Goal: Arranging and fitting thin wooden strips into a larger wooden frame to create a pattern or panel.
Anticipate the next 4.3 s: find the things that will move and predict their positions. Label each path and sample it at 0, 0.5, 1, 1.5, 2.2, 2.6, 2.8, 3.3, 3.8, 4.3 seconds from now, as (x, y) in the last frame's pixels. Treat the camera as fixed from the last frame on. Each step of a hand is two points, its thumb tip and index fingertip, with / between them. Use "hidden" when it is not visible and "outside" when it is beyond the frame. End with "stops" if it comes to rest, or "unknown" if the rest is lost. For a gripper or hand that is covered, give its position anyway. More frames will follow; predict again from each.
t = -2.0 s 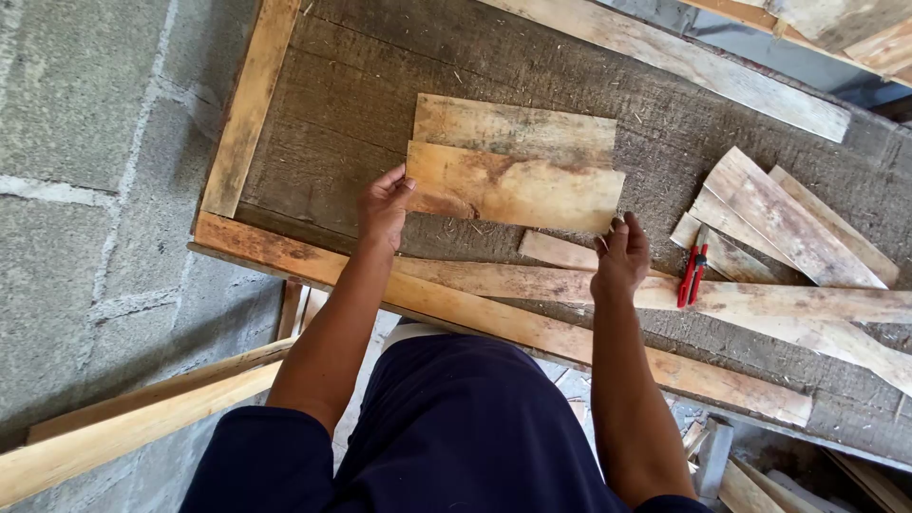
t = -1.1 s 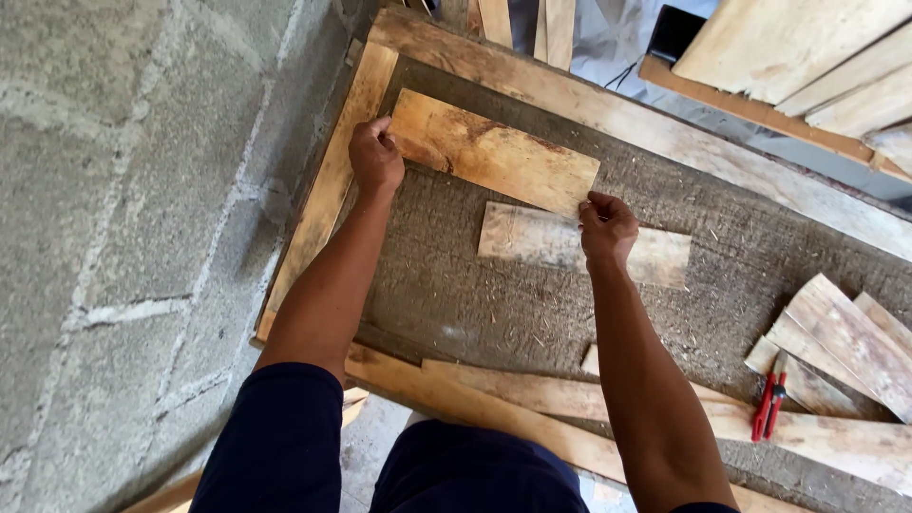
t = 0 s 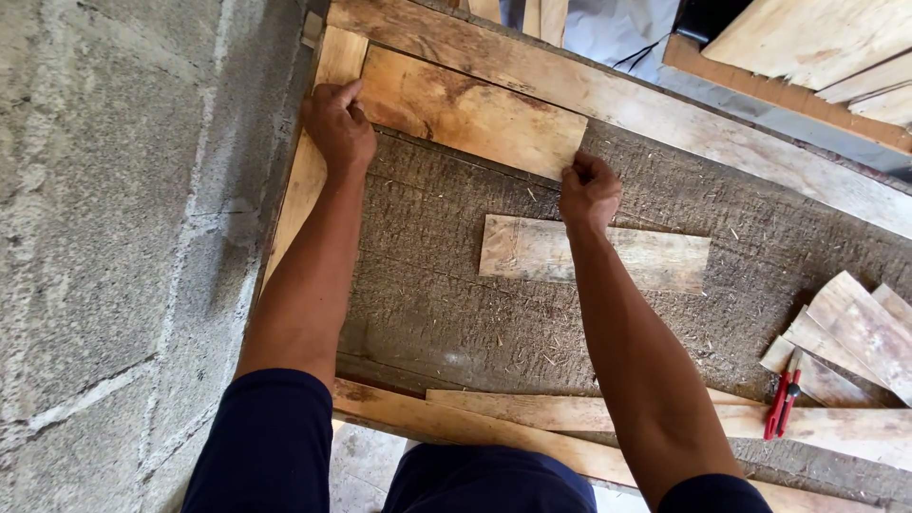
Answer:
pinkish tapered veneer piece: (866, 331) (866, 331) (866, 331) (866, 331) (866, 331) (866, 331) (866, 331) (866, 331) (879, 348) (881, 403)
left hand: (353, 104)/(359, 85) (362, 109)/(359, 85) (359, 109)/(349, 72) (357, 109)/(339, 73) (499, 273)/(487, 260) (527, 280)/(512, 254) (502, 257)/(483, 241) (573, 296)/(542, 274) (551, 286)/(519, 268) (562, 284)/(531, 261)
right hand: (568, 171)/(576, 157) (567, 174)/(576, 158) (565, 173)/(577, 152) (567, 174)/(585, 151) (711, 367)/(708, 357) (753, 398)/(758, 389) (775, 435)/(783, 424) (830, 407)/(864, 390) (887, 398)/outside (885, 410)/(881, 379)

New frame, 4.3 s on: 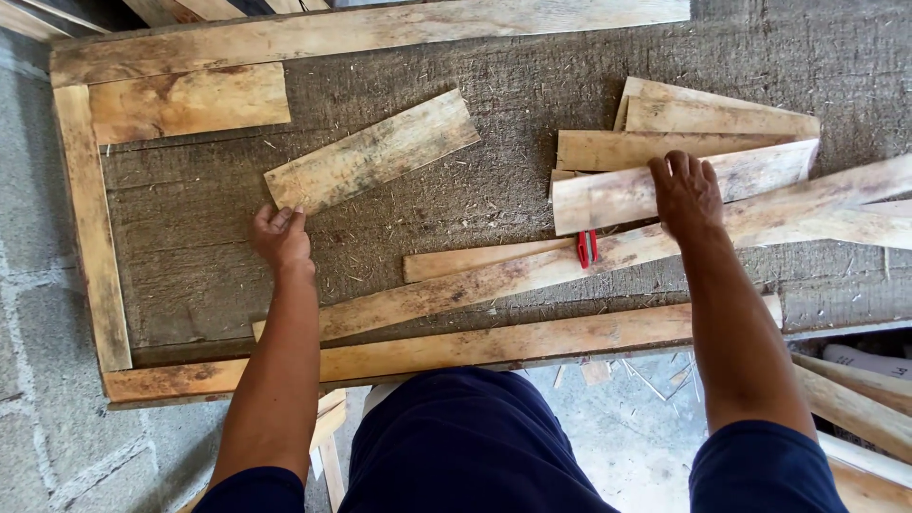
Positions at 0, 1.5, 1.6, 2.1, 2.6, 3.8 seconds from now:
veneer piece with gray-green speckles: (372, 151) (369, 152) (369, 155) (393, 148) (420, 172) (451, 196)
pinkish tapered veneer piece: (681, 187) (572, 204) stops
narrow whitish veneer strip: hidden (687, 173) (681, 189) (672, 195) (680, 212) (680, 212)
tan rectangular veneer piece: (720, 120) (720, 120) (720, 120) (720, 120) (700, 135) (724, 166)
left hand: (302, 212)/(273, 205) (294, 211)/(261, 208) (292, 212)/(259, 209) (295, 201)/(282, 197) (331, 226)/(317, 210) (360, 249)/(351, 233)
right hand: (676, 190)/(656, 163) (616, 167)/(617, 172) (620, 199)/(622, 202) (611, 209)/(616, 189) (646, 164)/(620, 114) (619, 160)/(616, 120)

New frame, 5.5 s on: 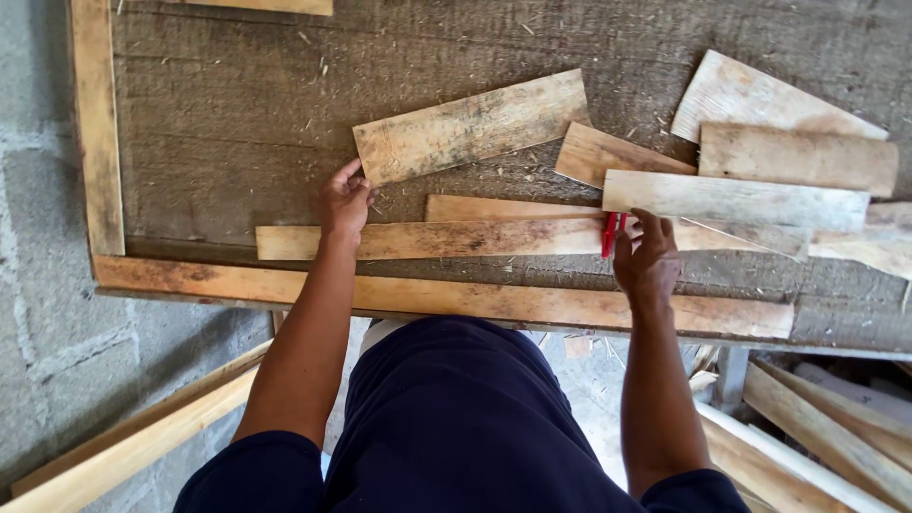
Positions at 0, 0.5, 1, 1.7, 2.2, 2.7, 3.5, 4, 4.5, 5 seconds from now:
left hand: (368, 183)/(362, 161) (395, 206)/(368, 177) (432, 233)/(387, 182) (389, 226)/(388, 222) (482, 267)/(475, 245) (765, 293)/(779, 249) (748, 287)/(780, 228) (739, 290)/(760, 228) (732, 281)/(761, 226) (745, 282)/(769, 227)
right hand: (620, 236)/(632, 213) (590, 230)/(624, 201) (593, 271)/(618, 245) (543, 309)/(539, 309) (640, 307)/(642, 302) (906, 224)/(894, 220) outside outside outside outside

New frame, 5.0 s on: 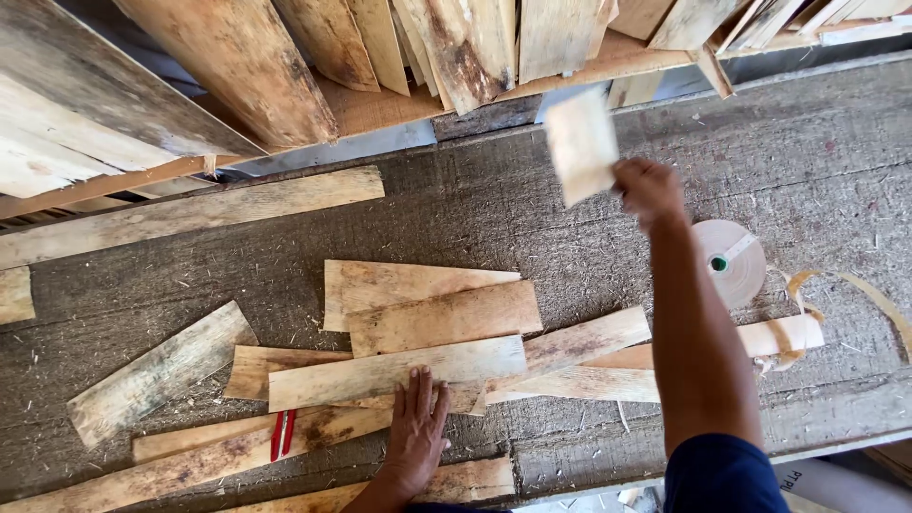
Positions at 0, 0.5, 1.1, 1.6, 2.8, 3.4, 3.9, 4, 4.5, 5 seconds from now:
small short veneer piece: (581, 145) (462, 293) stops
brown-stained veneer strip with ragged end: (560, 37) (560, 37) outside outside (574, 241) (420, 340) (287, 390) (271, 402) (313, 363) (334, 332)
left hand: (446, 436)/(442, 378) (442, 435)/(441, 375) (433, 423)/(442, 372) (435, 421)/(440, 369) (458, 408)/(438, 365) (323, 383)/(325, 372) (189, 416)/(195, 410) (162, 419)/(164, 417) (145, 419)/(149, 425) (219, 449)/(215, 424)
right hand: (614, 169)/(611, 172) (496, 255)/(497, 244) (530, 0)/outside outside (587, 269)/(585, 246) (429, 367)/(419, 357) (272, 420)/(270, 425) (247, 436)/(250, 436) (270, 397)/(268, 394) (403, 318)/(402, 293)

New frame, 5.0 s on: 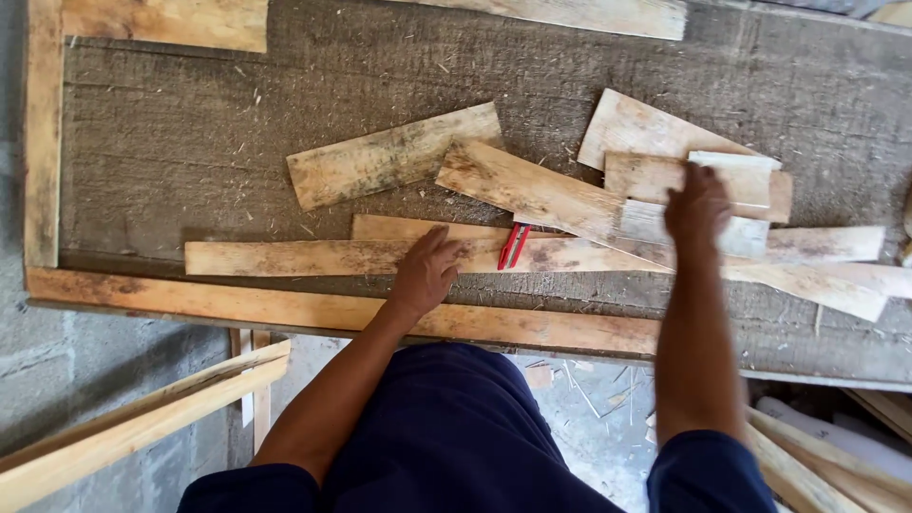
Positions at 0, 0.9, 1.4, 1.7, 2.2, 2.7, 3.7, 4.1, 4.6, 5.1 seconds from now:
small short veneer piece: (732, 181) (694, 155) (308, 179) (206, 155) (133, 89) (130, 74) (129, 74) (131, 74) (128, 76) (121, 73)
left hand: (457, 266)/(457, 239) (447, 255)/(443, 237) (276, 180)/(268, 175) (194, 173)/(191, 163) (70, 102)/(62, 89) (83, 122)/(78, 88) (69, 127)/(79, 84) (79, 130)/(81, 86) (72, 121)/(70, 82) (69, 113)/(58, 77)
right hand: (668, 193)/(684, 167) (639, 177)/(697, 99) (276, 192)/(292, 125) (166, 167)/(168, 115) (150, 99)/(155, 91) (151, 87)/(154, 79) (157, 82)/(161, 77) (154, 82)/(161, 78) (159, 84)/(163, 79) (152, 81)/(157, 77)

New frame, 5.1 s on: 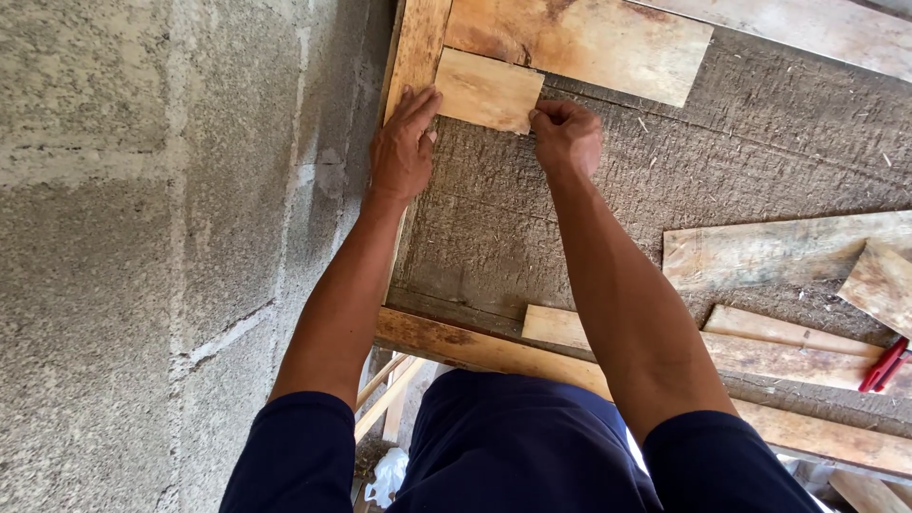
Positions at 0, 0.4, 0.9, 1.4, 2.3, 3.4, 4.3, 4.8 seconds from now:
veneer piece with gray-green speckles: (788, 252) (788, 252) (788, 252) (788, 252) (772, 250) (665, 139) (664, 128) (672, 128)
left hand: (430, 135)/(440, 93) (426, 137)/(434, 88) (428, 123)/(423, 70) (434, 119)/(426, 84) (641, 264)/(624, 241) (495, 159)/(508, 106) (494, 163)/(526, 105) (502, 157)/(519, 106)
right hand: (536, 115)/(539, 109) (539, 114)/(542, 106) (555, 128)/(560, 111) (728, 277)/(731, 231) (733, 286)/(745, 211) (655, 182)/(682, 101) (648, 172)/(683, 91) (649, 191)/(690, 110)

